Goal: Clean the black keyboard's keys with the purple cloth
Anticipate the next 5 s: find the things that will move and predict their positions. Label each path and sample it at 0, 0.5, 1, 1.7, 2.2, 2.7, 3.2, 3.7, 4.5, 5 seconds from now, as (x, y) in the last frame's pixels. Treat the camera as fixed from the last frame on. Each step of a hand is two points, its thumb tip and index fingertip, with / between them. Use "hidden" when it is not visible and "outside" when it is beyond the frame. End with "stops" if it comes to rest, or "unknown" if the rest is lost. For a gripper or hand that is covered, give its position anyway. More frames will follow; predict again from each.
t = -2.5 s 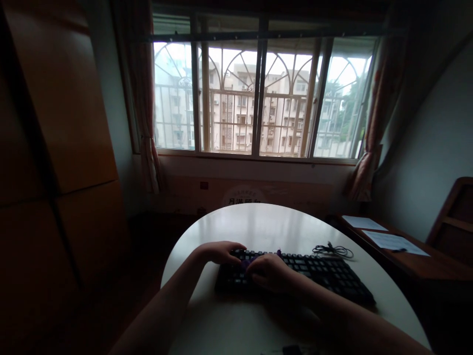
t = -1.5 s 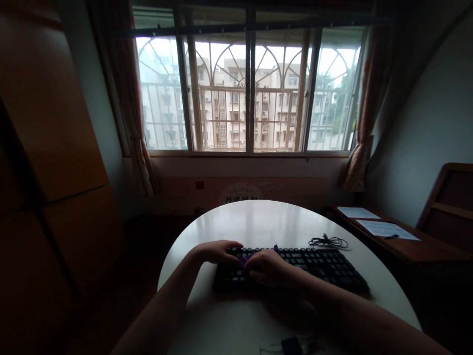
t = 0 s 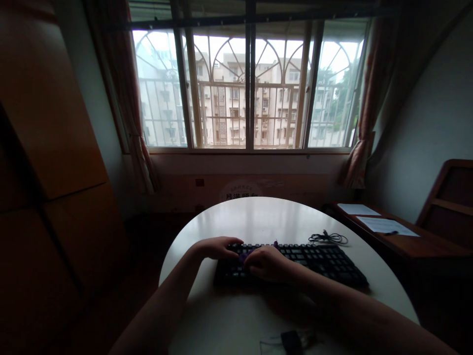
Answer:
purple cloth: (243, 258) (243, 257) (243, 259) (245, 260) (250, 262) stops
left hand: (238, 260)/(243, 246) (238, 260)/(244, 246) (239, 266)/(248, 246) (244, 271)/(255, 245) stops
right hand: (252, 269)/(243, 268) (252, 269)/(244, 268) (251, 269)/(243, 268) (252, 269)/(246, 268) (258, 270)/(254, 273) (260, 274)/(254, 277) (259, 275)/(253, 276) (258, 274)/(253, 275) (258, 272)/(249, 272) (258, 273)/(253, 275)

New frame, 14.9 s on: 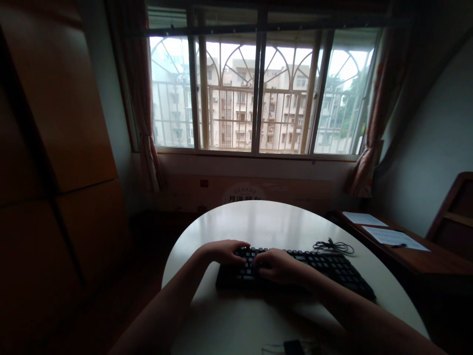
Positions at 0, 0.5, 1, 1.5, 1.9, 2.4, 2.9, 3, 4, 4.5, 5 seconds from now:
left hand: (243, 265)/(250, 247) (243, 265)/(251, 248) (244, 266)/(251, 250) (243, 265)/(250, 248) (243, 265)/(250, 248) (243, 264)/(250, 248) (243, 264)/(250, 248) (243, 264)/(250, 248) (248, 267)/(258, 246) (249, 268)/(257, 248) (255, 273)/(264, 251)
right hand: (262, 272)/(254, 271) (263, 273)/(254, 271) (263, 273)/(255, 271) (263, 273)/(255, 273) (262, 273)/(254, 272) (259, 272)/(253, 272) (259, 274)/(253, 273) (259, 274)/(254, 273) (271, 277)/(257, 275) (276, 274)/(263, 276) (273, 279)/(263, 281)

